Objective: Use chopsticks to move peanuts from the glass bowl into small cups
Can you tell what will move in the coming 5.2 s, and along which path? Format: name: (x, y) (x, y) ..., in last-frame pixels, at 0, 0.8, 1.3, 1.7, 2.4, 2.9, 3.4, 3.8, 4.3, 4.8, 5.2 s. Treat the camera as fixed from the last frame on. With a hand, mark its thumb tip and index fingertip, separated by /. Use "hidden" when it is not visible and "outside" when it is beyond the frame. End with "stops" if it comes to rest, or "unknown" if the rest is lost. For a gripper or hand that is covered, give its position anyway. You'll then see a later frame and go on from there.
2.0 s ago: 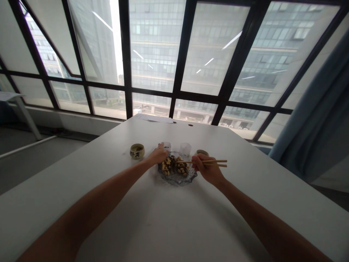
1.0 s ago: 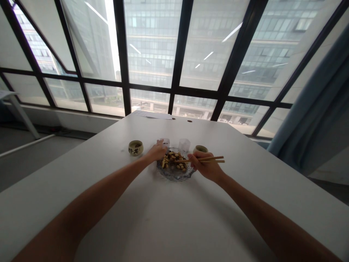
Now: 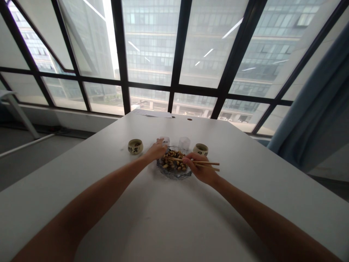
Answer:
pair of wooden chopsticks: (195, 162) (196, 161) (193, 161) (197, 156) (240, 146) (243, 149) (235, 152) (243, 149) (208, 148) (206, 152) (209, 150)
left hand: (166, 145)/(163, 139) (165, 143)/(163, 137) (146, 150)/(141, 139) (142, 153)/(144, 136) (181, 146)/(177, 133) (202, 159)/(205, 142) (203, 160)/(205, 140) (191, 149)/(193, 140) (166, 153)/(169, 149) stops
right hand: (183, 157)/(186, 164) (183, 155)/(185, 164) (181, 155)/(184, 166) (187, 149)/(186, 158) (233, 137)/(227, 144) (231, 141)/(231, 152) (223, 147)/(226, 156) (234, 137)/(225, 151) (197, 140)/(198, 151) (195, 147)/(201, 157) (198, 144)/(203, 157)

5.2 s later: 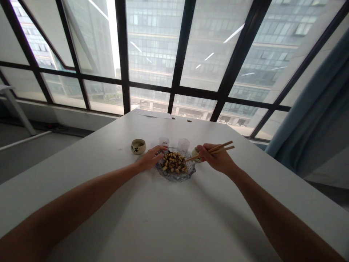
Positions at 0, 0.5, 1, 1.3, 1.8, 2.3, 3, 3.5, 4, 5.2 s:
pair of wooden chopsticks: (209, 153) (209, 154) (205, 157) (210, 153) (207, 153) (205, 154) (214, 147) (213, 148) (216, 146) (208, 150)
ceramic cup with black characters: (139, 147) (139, 147) (139, 147) (139, 147) (139, 146) (144, 145) (146, 145) (142, 144) stops
left hand: (163, 155)/(167, 151) (163, 155)/(167, 151) (163, 155)/(167, 151) (162, 153)/(167, 149) (144, 153)/(139, 142) (144, 155)/(145, 140) (146, 154)/(147, 140) (155, 147)/(150, 133) (165, 146)/(169, 132) (169, 143)/(165, 132)
right hand: (197, 146)/(202, 159) (195, 149)/(202, 160) (192, 153)/(200, 163) (196, 149)/(201, 160) (196, 148)/(200, 157) (194, 149)/(198, 159) (208, 136)/(204, 148) (207, 138)/(205, 149) (211, 136)/(207, 147) (198, 141)/(200, 155)

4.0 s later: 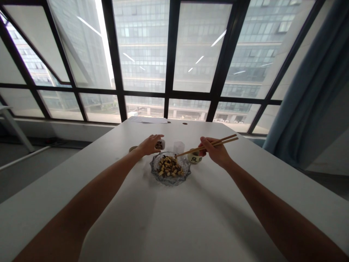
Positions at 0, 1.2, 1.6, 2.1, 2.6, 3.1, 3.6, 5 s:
pair of wooden chopsticks: (207, 147) (199, 152) (197, 150) (196, 155) (198, 153) (198, 153) (196, 154) (212, 143)
left hand: (161, 151)/(163, 136) (165, 147)/(161, 137) (159, 147)/(155, 141) (141, 154)/(137, 144) (141, 157)/(133, 146) (142, 160)/(136, 147) (142, 161)/(138, 147) (180, 148)/(184, 136)
right hand: (200, 137)/(199, 148) (189, 143)/(192, 156) (187, 145)/(190, 155) (185, 153)/(193, 161) (187, 148)/(193, 158) (187, 146)/(192, 157) (185, 148)/(192, 159) (202, 135)/(205, 146)

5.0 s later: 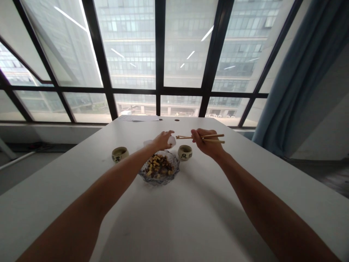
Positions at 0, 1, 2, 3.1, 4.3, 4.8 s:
pair of wooden chopsticks: (200, 138) (185, 147) (183, 149) (181, 150) (199, 139) (194, 141)
left hand: (171, 146)/(175, 133) (167, 145)/(166, 138) (152, 151)/(156, 147) (153, 151)/(156, 147) (174, 149)/(171, 136) (175, 147)/(176, 130)
right hand: (190, 131)/(194, 142) (172, 144)/(180, 155) (173, 143)/(177, 153) (171, 146)/(176, 156) (193, 130)/(192, 140) (187, 133)/(189, 143)

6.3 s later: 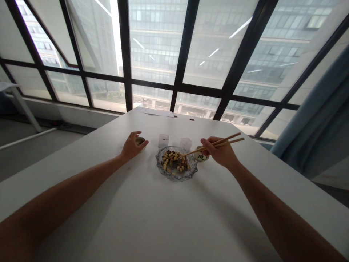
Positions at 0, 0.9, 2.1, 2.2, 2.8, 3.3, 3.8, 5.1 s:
pair of wooden chopsticks: (213, 146) (215, 143) (217, 150) (218, 148) (225, 140) (199, 138) (200, 152) (207, 162)
left hand: (147, 141)/(141, 133) (149, 150)/(144, 137) (157, 146)/(153, 131) (164, 144)/(161, 130) (168, 144)/(174, 128) (170, 145)/(172, 128) (165, 144)/(164, 131) (151, 149)/(152, 143)
right hand: (199, 139)/(203, 150) (209, 132)/(207, 144) (208, 138)/(211, 151) (208, 138)/(210, 150) (219, 129)/(213, 141) (193, 130)/(191, 140) (189, 146)/(194, 157) (199, 153)/(200, 165)

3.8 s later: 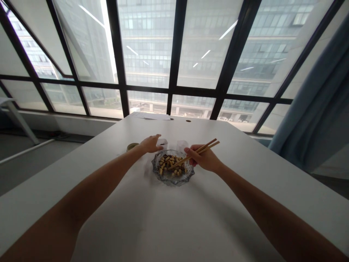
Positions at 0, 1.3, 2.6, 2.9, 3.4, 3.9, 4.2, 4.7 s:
pair of wooden chopsticks: (195, 154) (202, 165) (250, 161) (236, 160) (233, 160) (233, 153) (233, 148) (189, 160)
left hand: (162, 148)/(161, 135) (148, 154)/(149, 148) (199, 164)/(200, 149) (200, 164)/(200, 149) (202, 162)/(199, 149) (150, 145)/(150, 141) (136, 149)/(136, 144) (137, 150)/(133, 142)
right hand: (183, 149)/(189, 159) (193, 156)/(195, 168) (245, 149)/(237, 159) (229, 153)/(228, 163) (222, 152)/(224, 161) (221, 147)/(226, 157) (217, 139)/(216, 151) (180, 153)/(184, 165)

